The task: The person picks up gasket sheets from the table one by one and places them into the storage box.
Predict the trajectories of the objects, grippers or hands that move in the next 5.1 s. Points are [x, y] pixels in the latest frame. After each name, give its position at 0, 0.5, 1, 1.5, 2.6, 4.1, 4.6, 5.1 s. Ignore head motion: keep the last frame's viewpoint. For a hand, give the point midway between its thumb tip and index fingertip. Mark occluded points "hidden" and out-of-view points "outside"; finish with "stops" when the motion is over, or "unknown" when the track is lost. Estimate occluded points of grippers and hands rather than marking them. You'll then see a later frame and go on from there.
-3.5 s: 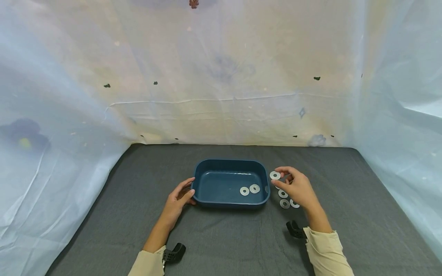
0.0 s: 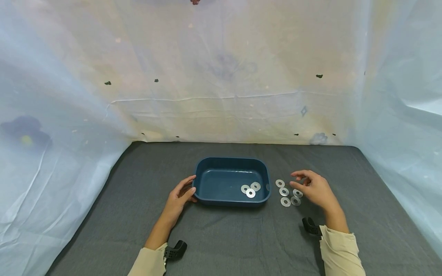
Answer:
silver metal washer: [298, 193] [298, 193] [297, 193] [298, 190] [298, 189] [297, 187] [296, 184] [290, 179]

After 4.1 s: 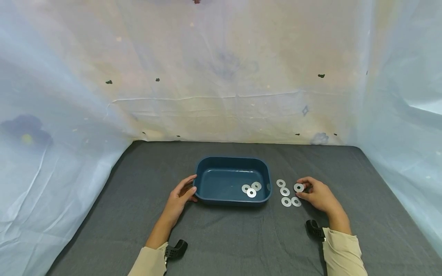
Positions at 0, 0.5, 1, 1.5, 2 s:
silver metal washer: [298, 187] [296, 184] [291, 179] [285, 177] [283, 176]
right hand: [296, 190] [292, 185] [287, 180] [281, 179] [279, 178]

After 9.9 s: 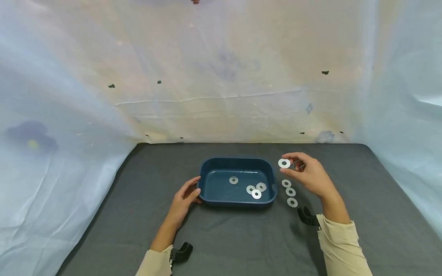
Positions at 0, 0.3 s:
silver metal washer: [284, 163] [272, 166]
right hand: [279, 165] [268, 167]

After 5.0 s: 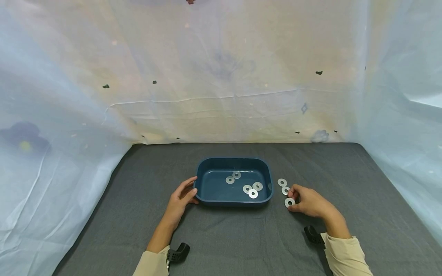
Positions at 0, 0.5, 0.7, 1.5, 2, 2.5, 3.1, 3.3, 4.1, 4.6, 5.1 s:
silver metal washer: [289, 202] [293, 202] [292, 203] [294, 194] [295, 190] [295, 186] [282, 181] [275, 181] [267, 183] [259, 196] [259, 196]
right hand: [287, 205] [290, 206] [290, 207] [291, 197] [292, 192] [291, 189] [279, 184] [272, 184] [265, 185] [268, 182] [278, 183]

